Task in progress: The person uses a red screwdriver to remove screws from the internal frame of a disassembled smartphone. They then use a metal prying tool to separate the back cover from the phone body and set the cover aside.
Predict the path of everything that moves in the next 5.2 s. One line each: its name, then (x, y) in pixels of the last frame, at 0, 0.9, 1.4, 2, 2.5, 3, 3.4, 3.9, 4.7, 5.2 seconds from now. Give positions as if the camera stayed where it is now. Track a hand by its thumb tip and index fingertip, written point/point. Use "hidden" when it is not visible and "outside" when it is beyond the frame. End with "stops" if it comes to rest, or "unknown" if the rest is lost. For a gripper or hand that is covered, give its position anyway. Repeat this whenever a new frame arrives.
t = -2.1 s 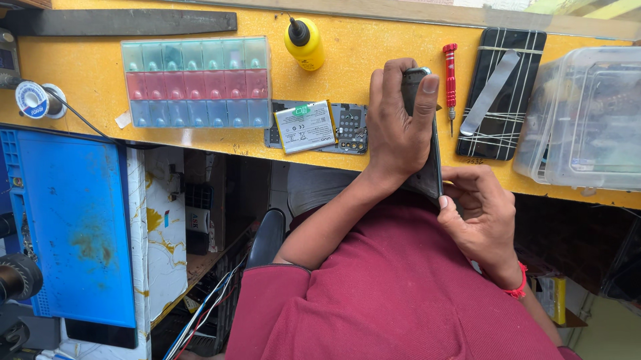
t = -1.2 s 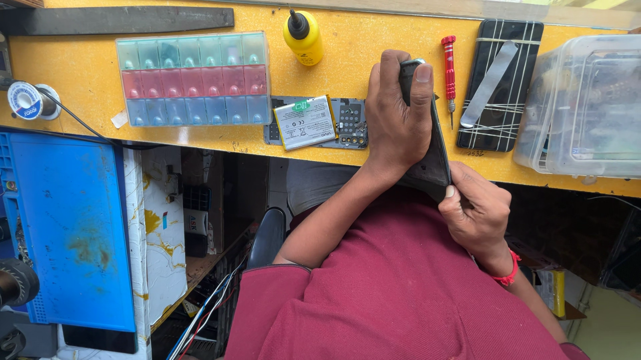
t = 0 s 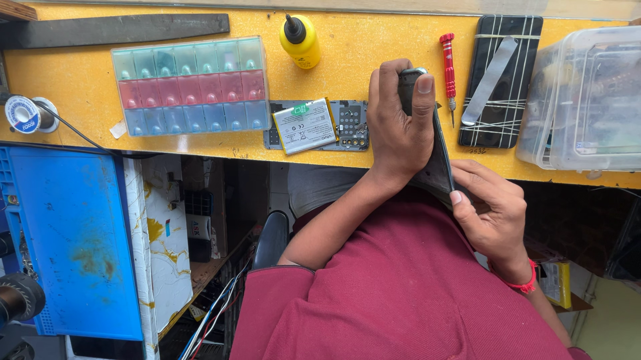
smartphone body with orange flex cables: (433, 135) (438, 155) (449, 166) (454, 161) (448, 162) (449, 165) (467, 138) (467, 147) (441, 189) (444, 177)
light-blue phone back housing frame: (441, 135) (444, 155) (456, 166) (458, 159) (452, 160) (454, 163) (473, 135) (470, 143) (444, 186) (447, 173)
left hand: (428, 79)/(415, 77) (424, 108)/(425, 97) (448, 124)/(448, 109) (462, 123)/(450, 99) (455, 127)/(441, 108) (456, 130)/(442, 113) (496, 160)/(439, 76) (468, 173)/(464, 98) (444, 213)/(454, 148) (439, 200)/(474, 135)
right hand: (455, 189)/(447, 163) (447, 179)/(447, 151) (460, 162)/(460, 140) (482, 139)/(472, 115) (471, 141)/(463, 124) (471, 142)/(461, 125) (523, 124)/(511, 110) (523, 147)/(515, 116) (488, 180)/(467, 165) (501, 166)/(481, 159)

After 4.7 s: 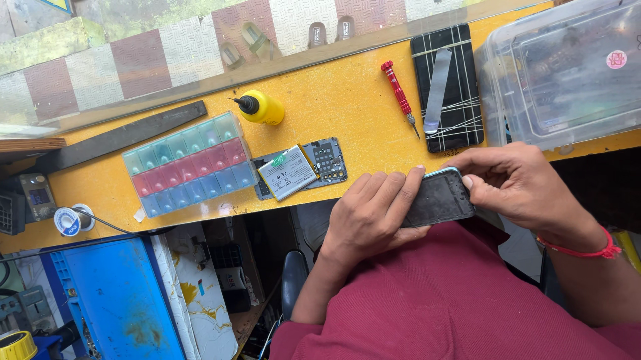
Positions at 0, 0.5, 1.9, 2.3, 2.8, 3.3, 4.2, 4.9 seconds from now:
smartphone body with orange flex cables: (423, 202) (420, 191) (387, 137) (387, 142) (382, 144) (387, 141) (392, 136) (385, 137)
light-blue phone back housing frame: (425, 198) (422, 187) (391, 134) (394, 140) (389, 141) (392, 139) (395, 136) (388, 136)
left hand: (430, 225)/(417, 164) (421, 214)/(426, 150) (399, 107)/(352, 91) (383, 114)/(344, 91) (380, 120)/(344, 97) (405, 120)/(360, 93) (416, 119)/(363, 94) (410, 118)/(359, 97)
right hand: (468, 182)/(445, 172) (473, 167)/(454, 164) (438, 176)/(423, 155) (438, 184)/(419, 164) (429, 190)/(412, 167) (436, 189)/(421, 171) (436, 173)/(432, 163) (428, 166)/(422, 157)

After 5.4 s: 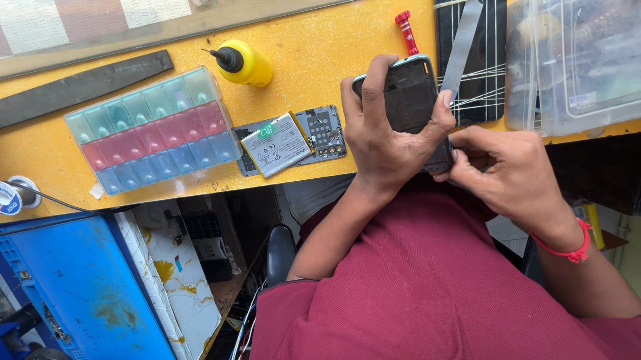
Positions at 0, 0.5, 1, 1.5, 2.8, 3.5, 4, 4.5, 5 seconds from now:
smartphone body with orange flex cables: (413, 115) (409, 118) (410, 117) (413, 115) (408, 110) (413, 86) (400, 131) (414, 141) (417, 149)
light-blue phone back housing frame: (417, 115) (413, 118) (414, 117) (417, 115) (412, 109) (416, 85) (404, 130) (418, 141) (422, 149)
small SIM card tray: hidden hidden hidden hidden (483, 147) (394, 137) (329, 129) stops
left hand: (449, 97)/(393, 59) (441, 96)/(383, 65) (446, 97)/(388, 64) (451, 96)/(393, 63) (445, 92)/(385, 49) (461, 112)/(392, 62) (428, 104)/(374, 71) (435, 113)/(386, 82) (445, 123)/(393, 89)
right hand: (452, 153)/(444, 146) (458, 151)/(447, 141) (461, 152)/(460, 144) (456, 149)/(461, 146) (491, 141)/(485, 140) (329, 162)/(314, 151) (483, 156)/(466, 143) (465, 195)/(445, 182) (459, 193)/(444, 173)

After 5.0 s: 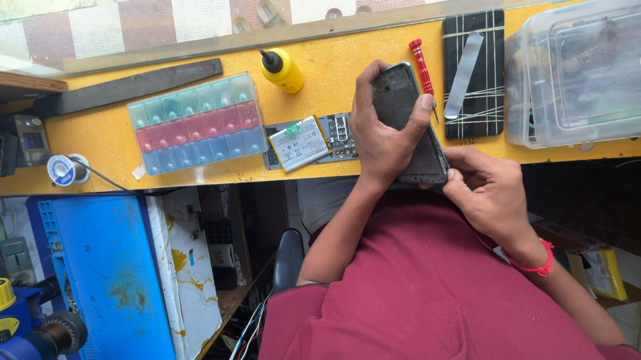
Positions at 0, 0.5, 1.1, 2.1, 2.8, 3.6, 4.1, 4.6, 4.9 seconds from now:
smartphone body with orange flex cables: (409, 125) (410, 116) (407, 104) (412, 99) (390, 99) (359, 98) (357, 105) (352, 110) (356, 98)
light-blue phone back housing frame: (413, 125) (416, 116) (412, 104) (427, 96) (413, 77) (432, 75) (486, 62) (494, 57) (498, 42)
left hand: (430, 97)/(388, 70) (391, 75)/(389, 57) (381, 60)/(390, 42) (436, 83)/(401, 39) (398, 78)/(374, 23) (330, 71)/(346, 22) (312, 90)/(320, 50) (297, 109)/(301, 59) (321, 98)/(301, 59)
right hand: (446, 170)/(434, 152) (440, 141)/(429, 120) (430, 103)/(424, 82) (439, 61)/(437, 54) (422, 36)/(419, 26) (465, 19)/(464, 16) (549, 17)/(538, 15) (564, 28)/(539, 43) (567, 26)/(540, 39)

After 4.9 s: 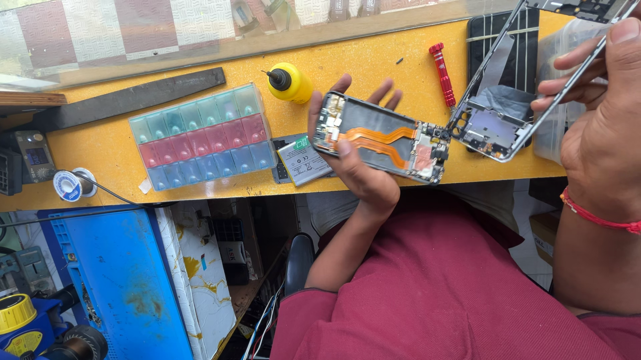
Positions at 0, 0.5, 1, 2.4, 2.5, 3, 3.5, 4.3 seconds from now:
smartphone body with orange flex cables: (381, 139) (414, 139) (410, 120) (393, 118) (393, 117) stops
light-blue phone back housing frame: (536, 65) (529, 61) (525, 75) (508, 79) (504, 76) (500, 74) (500, 76) (499, 81)
left hand: (343, 142)/(320, 94) (390, 129)/(365, 106) (454, 133)/(434, 96) (452, 153)/(447, 123) (452, 154)/(449, 124) (456, 152)/(453, 123) (455, 153)/(455, 125) (454, 156)/(456, 128)
right hand: (621, 55)/(585, 64) (613, 29)/(571, 45) (607, 40)/(563, 64) (466, 145)/(467, 114) (468, 149)/(466, 115) (483, 132)/(478, 114) (507, 122)/(496, 120) (486, 141)/(493, 119)

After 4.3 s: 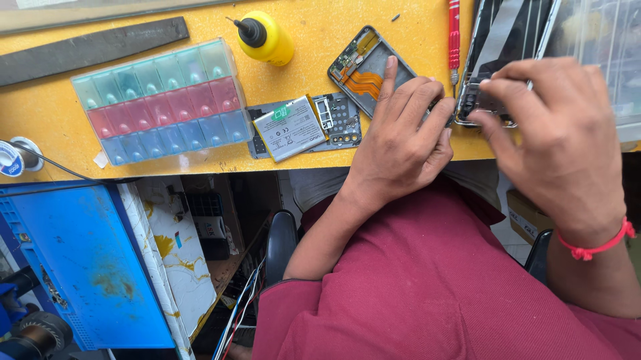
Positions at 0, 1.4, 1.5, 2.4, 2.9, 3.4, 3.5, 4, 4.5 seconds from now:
smartphone body with orange flex cables: (386, 83) (420, 95) (420, 95) (401, 82) (390, 118) (384, 107) (388, 106) (390, 101) (392, 88)
light-blue phone back housing frame: (503, 45) outside outside hidden hidden hidden hidden hidden hidden
red screwdriver: (454, 40) (454, 40) (454, 40) (454, 40) (454, 40) (454, 40) (454, 40) (482, 10) (523, 47)
small SIM card tray: (324, 112) (324, 112) (324, 112) (324, 112) (309, 62) stops
silver phone battery with green tab: (289, 128) (289, 128) (289, 128) (304, 109) (297, 93) (288, 98) stops
flat grey phone-shaped plate: (330, 124) (330, 124) (330, 124) (333, 103) (322, 71) stops
left hand: (445, 132)/(449, 100) (426, 129)/(428, 87) (403, 130)/(404, 84) (342, 130)/(312, 83) (298, 114)/(291, 89) (397, 152)/(380, 94) (396, 147)/(380, 92) (413, 129)/(408, 80) (408, 116)/(426, 73)
right hand: (481, 116)/(492, 90) outside (626, 104)/outside (407, 125)/(444, 95) (404, 159)/(450, 122) (444, 109)/(448, 87) (474, 68)/(485, 55) (474, 27)/(492, 17) (510, 48)/(546, 30)

